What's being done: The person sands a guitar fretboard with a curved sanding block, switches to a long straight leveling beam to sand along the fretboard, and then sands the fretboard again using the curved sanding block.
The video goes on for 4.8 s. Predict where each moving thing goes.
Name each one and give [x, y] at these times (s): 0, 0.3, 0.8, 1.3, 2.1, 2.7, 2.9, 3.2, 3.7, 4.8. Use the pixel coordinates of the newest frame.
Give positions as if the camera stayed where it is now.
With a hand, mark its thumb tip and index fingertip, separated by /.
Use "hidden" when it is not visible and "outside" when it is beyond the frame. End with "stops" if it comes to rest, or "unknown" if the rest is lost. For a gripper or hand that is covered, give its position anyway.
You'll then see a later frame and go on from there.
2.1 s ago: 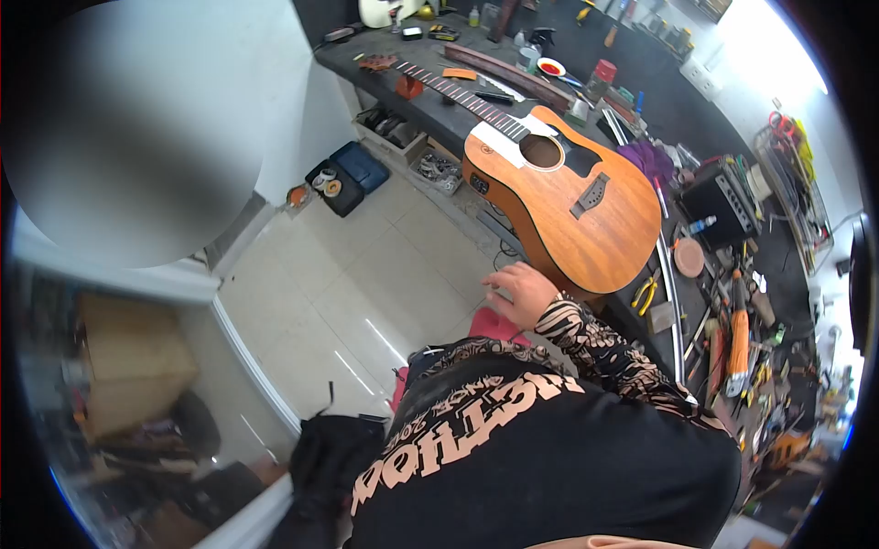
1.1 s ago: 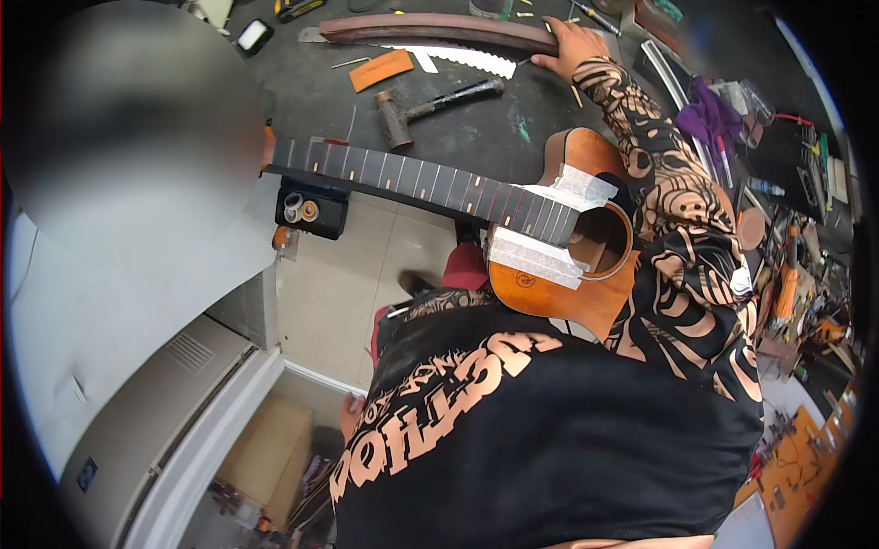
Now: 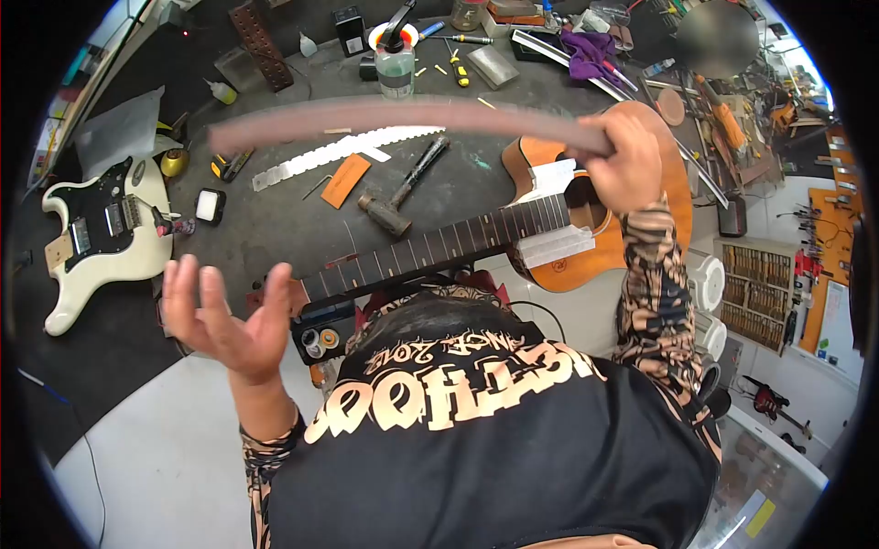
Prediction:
long metal leveling beam with reddish sandpaper: [409, 113] [462, 213] [445, 250] [466, 283] [467, 255] [473, 256] [474, 257] [481, 255] [475, 329] [534, 343]
left hand: [281, 260]/[213, 253] [390, 261]/[364, 200] [402, 283]/[401, 236] [411, 317]/[416, 268] [423, 286]/[419, 254] [480, 267]/[496, 232] [478, 271]/[493, 233] [477, 273]/[491, 237] [475, 328]/[485, 319] [487, 305]/[517, 360]
right hand: [578, 147]/[582, 127] [580, 207]/[576, 185] [561, 252]/[566, 226] [571, 281]/[567, 237] [556, 245]/[554, 215] [564, 238]/[565, 215] [566, 239]/[565, 215] [576, 237]/[566, 214] [588, 321]/[585, 282] [642, 332]/[650, 328]

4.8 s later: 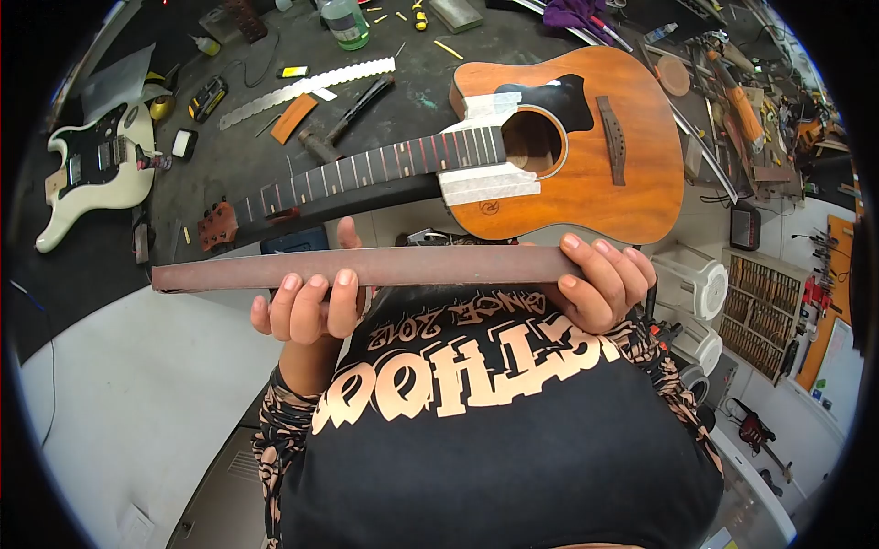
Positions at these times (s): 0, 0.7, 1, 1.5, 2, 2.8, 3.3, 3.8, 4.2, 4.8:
long metal leveling beam with reddish sandpaper: [387, 266] [417, 199] [394, 174] [395, 169] [396, 169] [406, 174] [428, 163] [406, 149] [410, 144] [402, 138]
left hand: [342, 217]/[338, 274] [384, 214]/[396, 182] [364, 196]/[383, 162] [394, 186]/[399, 150] [412, 175]/[414, 160] [424, 182]/[425, 163] [437, 169]/[440, 154] [412, 165]/[418, 144] [412, 169]/[425, 135] [406, 149]/[410, 133]
right hand: [545, 276]/[560, 273] [527, 211]/[524, 167] [513, 179]/[506, 144] [521, 169]/[489, 138] [519, 164]/[487, 139] [531, 167]/[502, 142] [543, 157]/[513, 132] [534, 155]/[500, 125] [537, 150]/[504, 117] [521, 143]/[489, 116]

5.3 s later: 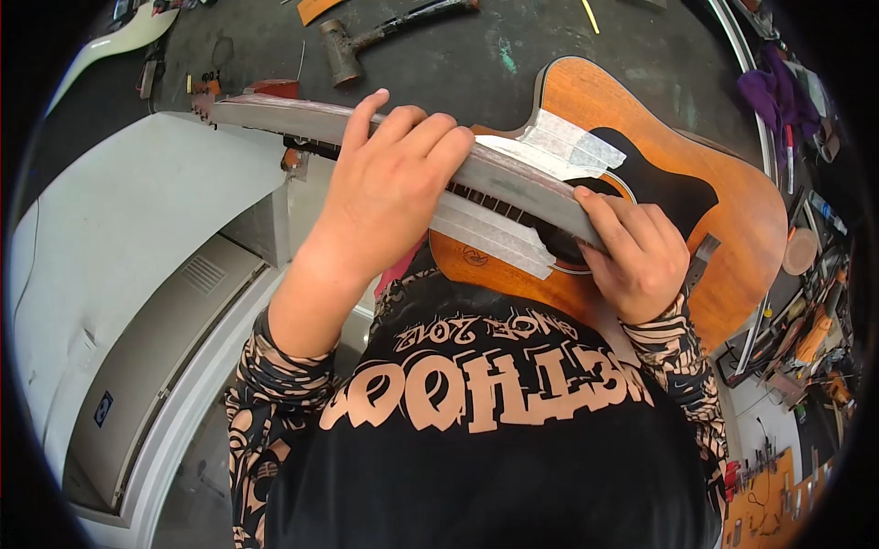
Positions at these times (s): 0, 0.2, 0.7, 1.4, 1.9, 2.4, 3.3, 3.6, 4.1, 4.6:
long metal leveling beam with reddish sandpaper: [412, 144] [385, 144] [358, 161] [375, 168] [363, 171] [369, 172] [421, 207] [519, 245] [553, 255] [380, 205]
left hand: [426, 155]/[451, 137] [405, 158]/[427, 139] [419, 201]/[409, 143] [432, 209]/[430, 176] [369, 211]/[272, 175] [362, 210]/[266, 176] [339, 204]/[331, 170] [428, 222]/[442, 192] [490, 250]/[504, 226] [268, 193]/[262, 161]
right hand: [582, 236]/[572, 180] [565, 237]/[546, 183] [552, 241]/[510, 183] [533, 260]/[466, 219] [528, 254]/[456, 217] [533, 257]/[464, 221] [601, 293]/[561, 257] [665, 341]/[653, 311] [690, 355]/[694, 328] [543, 285]/[495, 247]

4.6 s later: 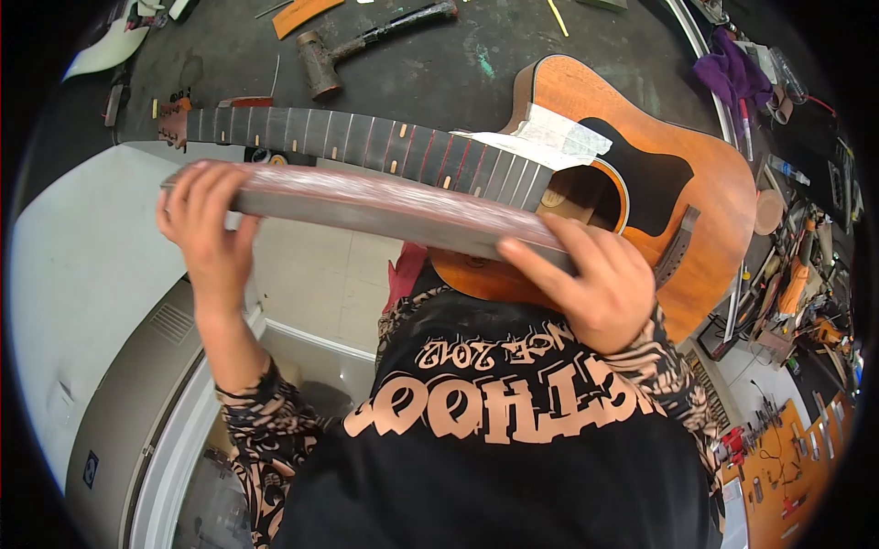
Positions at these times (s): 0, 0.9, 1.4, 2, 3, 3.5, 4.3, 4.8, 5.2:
long metal leveling beam with reddish sandpaper: [385, 206] [371, 178] [394, 174] [390, 150] [373, 127] [391, 139] [402, 177] [432, 198] [420, 192]
left hand: [251, 209]/[247, 170] [246, 186]/[250, 144] [248, 174]/[257, 132] [212, 166]/[184, 124] [270, 225]/[222, 212] [432, 168]/[460, 129] [394, 211]/[438, 167] [414, 228]/[459, 182] [398, 217]/[448, 173]
right hand: [557, 270]/[513, 234] [535, 251]/[477, 212] [547, 242]/[494, 201] [561, 223]/[507, 181] [546, 182]/[470, 151] [570, 202]/[542, 144] [541, 240]/[533, 204] [552, 257]/[547, 224] [542, 254]/[535, 214]

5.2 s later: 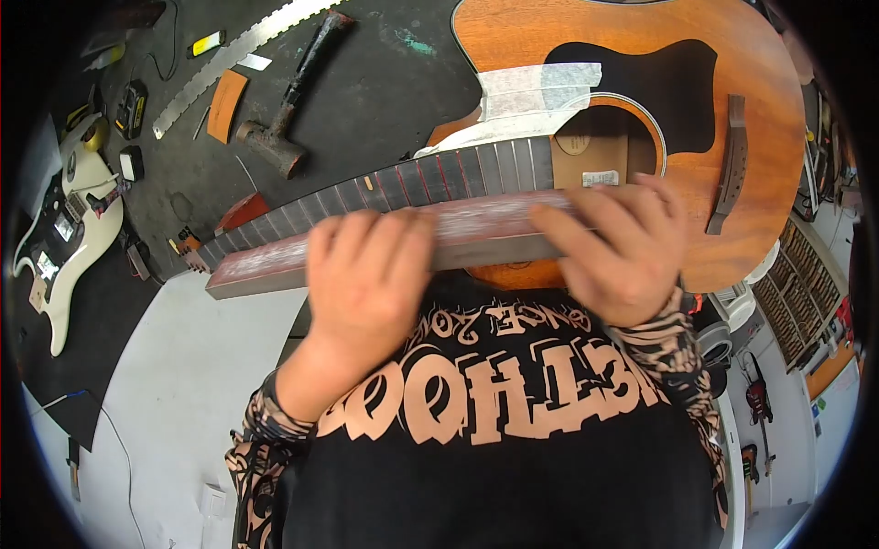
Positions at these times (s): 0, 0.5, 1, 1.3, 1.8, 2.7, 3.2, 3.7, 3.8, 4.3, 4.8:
long metal leveling beam with reddish sandpaper: [412, 243] [421, 234] [390, 225] [383, 215] [407, 193] [398, 186] [376, 203] [407, 225] [401, 231] [424, 236] [422, 240]
right hand: [577, 240]/[545, 205] [600, 223]/[568, 192] [585, 213]/[534, 170] [575, 203]/[522, 164] [604, 188]/[554, 140] [611, 181]/[559, 131] [590, 198]/[537, 152] [576, 217]/[551, 188] [577, 220]/[550, 192] [589, 237]/[560, 201] [586, 233]/[564, 209]

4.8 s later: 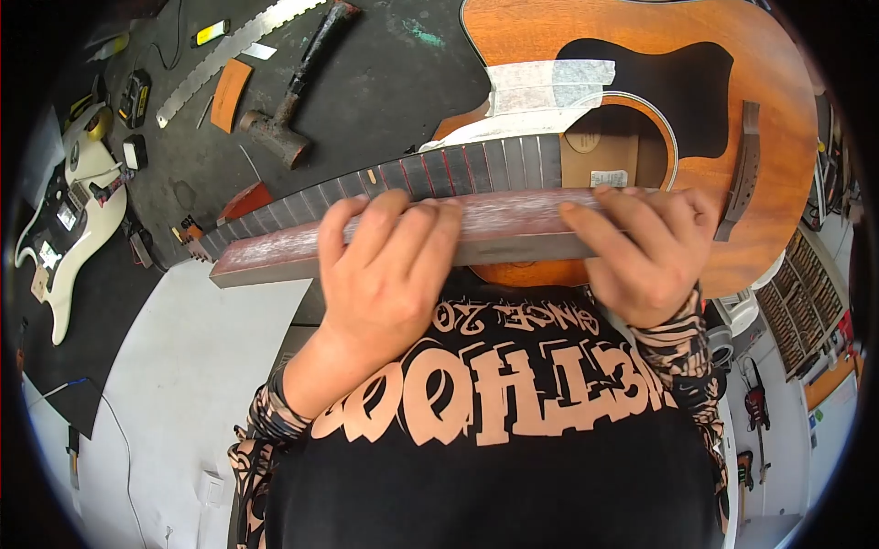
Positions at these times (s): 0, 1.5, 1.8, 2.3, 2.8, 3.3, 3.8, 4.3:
long metal leveling beam with reddish sandpaper: [426, 236] [405, 204] [396, 195] [395, 184] [379, 194] [348, 201] [359, 217] [383, 232]
left hand: [433, 263]/[449, 203] [402, 230]/[423, 170] [394, 223]/[413, 163] [396, 212]/[412, 155] [380, 217]/[373, 158] [426, 208]/[413, 170] [420, 228]/[410, 182] [439, 233]/[435, 204]
right hand: [593, 236]/[571, 210] [598, 201]/[556, 155] [592, 195]/[553, 144] [590, 175]/[550, 127] [603, 182]/[555, 134] [567, 191]/[534, 140] [557, 211]/[525, 166] [556, 219]/[544, 187]

